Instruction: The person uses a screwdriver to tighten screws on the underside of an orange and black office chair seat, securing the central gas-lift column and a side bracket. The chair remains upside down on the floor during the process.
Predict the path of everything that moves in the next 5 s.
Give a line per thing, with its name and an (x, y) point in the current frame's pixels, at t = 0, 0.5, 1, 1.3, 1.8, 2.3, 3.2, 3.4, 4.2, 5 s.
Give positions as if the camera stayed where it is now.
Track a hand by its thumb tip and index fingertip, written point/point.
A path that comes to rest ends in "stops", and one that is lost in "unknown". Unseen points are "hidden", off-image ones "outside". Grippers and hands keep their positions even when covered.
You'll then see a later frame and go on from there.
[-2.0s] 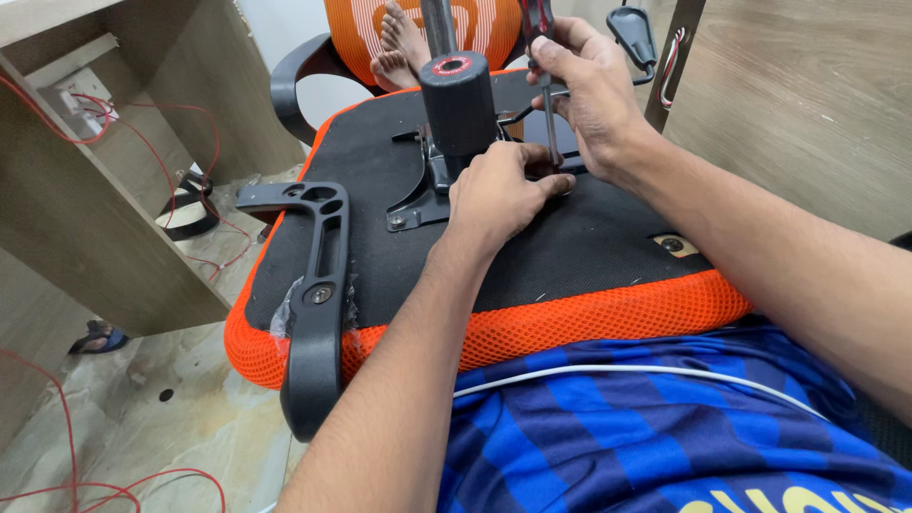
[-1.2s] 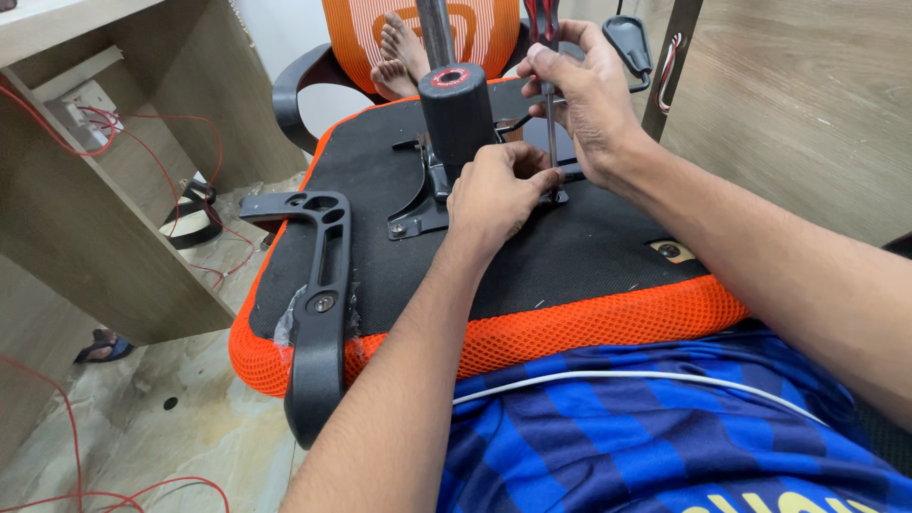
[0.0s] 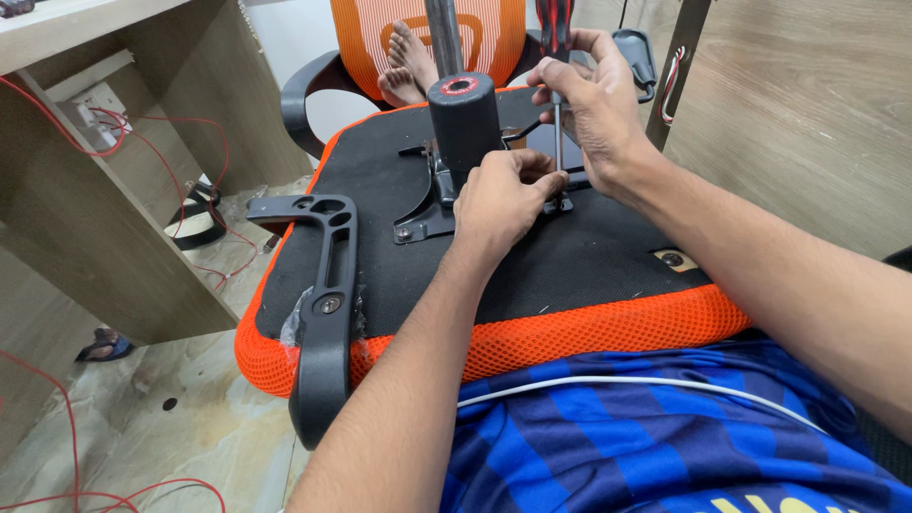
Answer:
red and black screwdriver: (556, 86) (571, 85) (585, 80) (592, 66) (548, 95) (509, 143) (524, 128) (564, 89) (518, 130) (440, 144)
small dark screw: hidden hidden hidden hidden (509, 108) (467, 115) (397, 129) (417, 126) hidden (538, 134)
left hand: (563, 180)/(552, 175) (566, 180)/(549, 185) (561, 199)/(554, 196) (564, 159)/(538, 167) (489, 102)/(491, 111) (421, 101)/(452, 118) (397, 101)/(394, 129) (427, 106)/(414, 121) (545, 116)/(515, 149) (393, 103)/(421, 124)
right hand: (546, 67)/(554, 40) (558, 59)/(568, 25) (578, 51)/(586, 29) (575, 60)/(592, 17) (514, 98)/(511, 109) (477, 160)/(461, 147) (485, 137)/(488, 116) (524, 78)/(508, 73) (510, 149)/(506, 125) (533, 113)/(520, 120)

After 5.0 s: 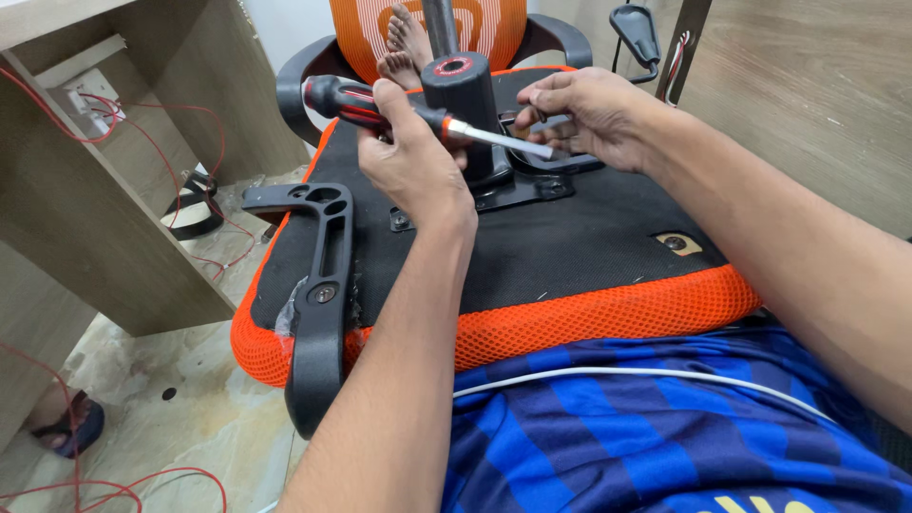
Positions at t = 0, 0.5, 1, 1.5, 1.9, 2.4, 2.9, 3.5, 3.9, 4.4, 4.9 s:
red and black screwdriver: (436, 123) (448, 138) (457, 140) (474, 143) (476, 144) (479, 146) (479, 146) (482, 145) (484, 143) (503, 147) (506, 147)
small dark screw: (539, 113) (545, 174) (544, 181) (542, 185) (542, 187) (546, 188) (547, 185) (549, 182) (546, 185) hidden hidden
left hand: (387, 79)/(417, 102) (446, 80)/(444, 111) (450, 76)/(458, 100) (454, 82)/(461, 113) (458, 84)/(465, 118) (459, 86)/(465, 119) (458, 85)/(465, 122) (458, 82)/(466, 117) (458, 81)/(470, 116) (476, 80)/(487, 131) (479, 85)/(483, 129)
right hand: (534, 90)/(520, 99) (551, 165)/(539, 160) (553, 180)/(542, 165) (546, 184)/(551, 164) (543, 186)/(566, 172) (547, 186)/(542, 173) (534, 187)/(569, 166) (552, 176)/(545, 170) (548, 181)/(539, 176) (546, 188)/(568, 178) (537, 184)/(564, 174)

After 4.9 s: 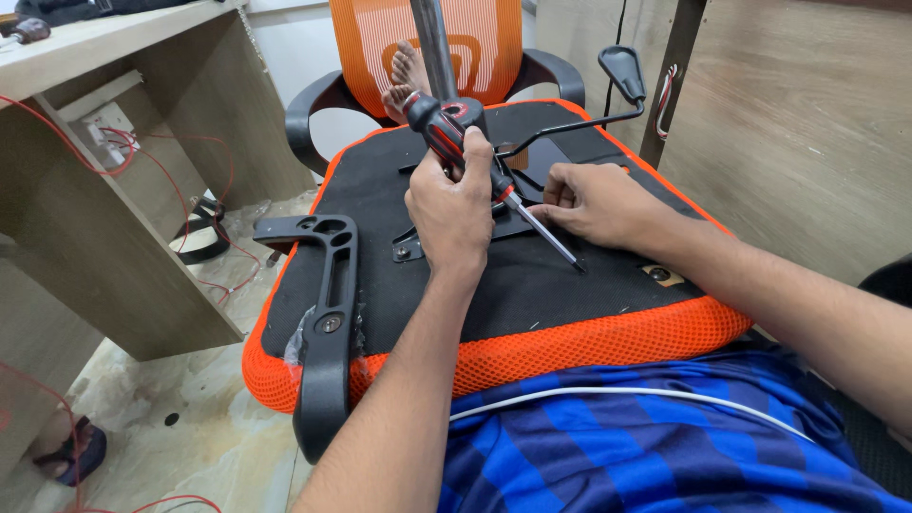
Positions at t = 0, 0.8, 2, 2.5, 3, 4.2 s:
red and black screwdriver: (500, 185) (500, 183) (479, 171) stops
left hand: (474, 130)/(479, 169) (475, 126)/(479, 173) (444, 120)/(453, 138) stops
right hand: (530, 216)/(556, 207) (541, 218)/(559, 207) (540, 219)/(548, 208) (540, 213)/(531, 213) (543, 218)/(558, 212) (543, 215)/(566, 211)

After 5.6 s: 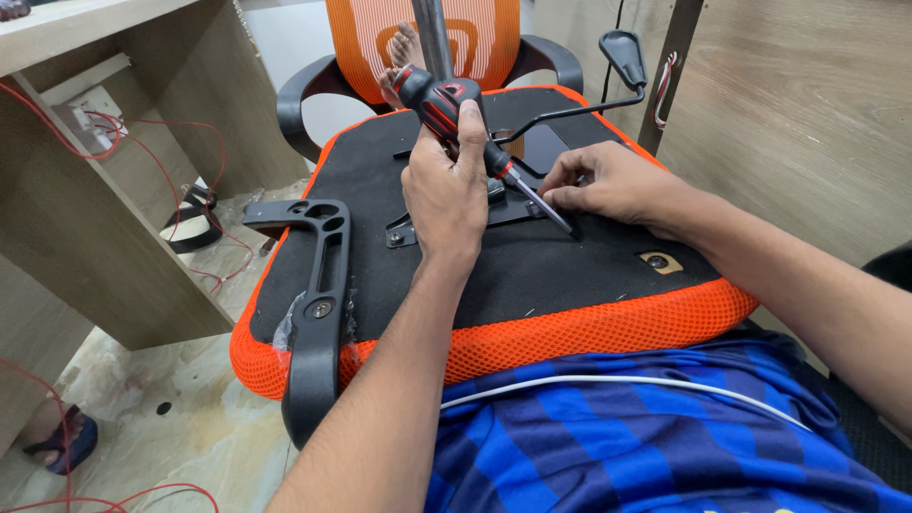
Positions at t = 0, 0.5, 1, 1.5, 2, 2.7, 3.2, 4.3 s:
red and black screwdriver: (497, 161) (498, 162) (499, 161) (499, 162) (502, 165) (502, 164) (513, 152) (555, 84)
left hand: (471, 106)/(474, 141) (473, 107)/(476, 145) (472, 105)/(477, 142) (472, 108)/(477, 148) (474, 108)/(477, 145) (476, 110)/(479, 150) (488, 105)/(476, 114) (524, 155)/(526, 162)
right hand: (543, 200)/(539, 197) (550, 203)/(557, 196) (543, 202)/(553, 193) (547, 198)/(536, 180) (545, 207)/(539, 197) (553, 204)/(539, 190) (535, 159)/(509, 169) (559, 63)/(539, 72)

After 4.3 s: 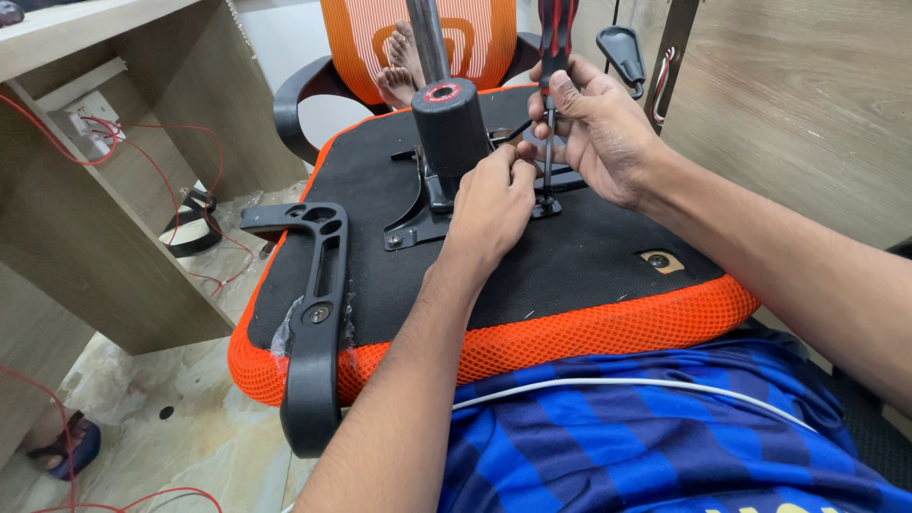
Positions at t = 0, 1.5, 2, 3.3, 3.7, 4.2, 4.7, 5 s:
red and black screwdriver: (551, 91) (537, 105) (557, 99) (538, 97) (561, 93) (553, 94) (565, 96) (542, 98)
left hand: (522, 161)/(525, 167) (548, 190)/(546, 180) (553, 184)/(550, 184) (553, 179)/(542, 187) (550, 179)/(545, 181) (549, 179)/(538, 172) (552, 179)/(540, 173) (551, 171)/(547, 170)
right hand: (556, 70)/(536, 80) (540, 100)/(528, 88) (546, 95)/(526, 80) (545, 91)/(534, 84) (559, 82)/(536, 72) (535, 89)/(526, 78) (536, 96)/(531, 79) (544, 95)/(537, 77)

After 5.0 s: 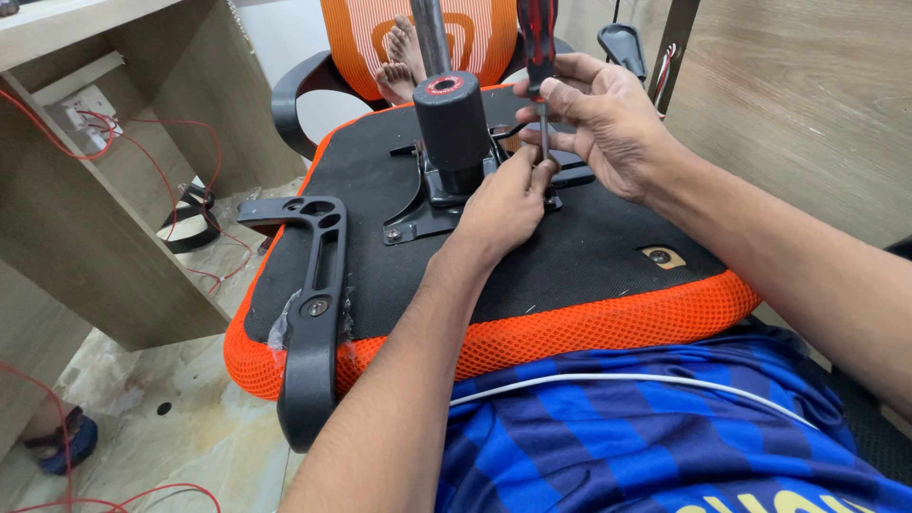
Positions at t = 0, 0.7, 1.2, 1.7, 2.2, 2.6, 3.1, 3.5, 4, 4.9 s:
red and black screwdriver: (542, 88) (562, 93) (556, 90) (550, 98) (559, 94) (565, 87) (556, 86) (567, 93) stops
left hand: (551, 164)/(546, 163) (557, 172)/(536, 156) (552, 172)/(543, 172) (553, 184)/(547, 174) (553, 180)/(552, 181) (557, 178)/(542, 181) (554, 175)/(548, 173) (558, 177)/(548, 175) (553, 174)/(555, 192) (551, 168)/(553, 183)
right hand: (544, 86)/(536, 67) (539, 95)/(542, 75) (553, 79)/(544, 72) (555, 89)/(528, 81) (561, 80)/(530, 73) (546, 73)/(539, 71) (544, 75)/(543, 70) (546, 78)/(538, 82) (575, 74)/(534, 55) (544, 85)/(567, 68)

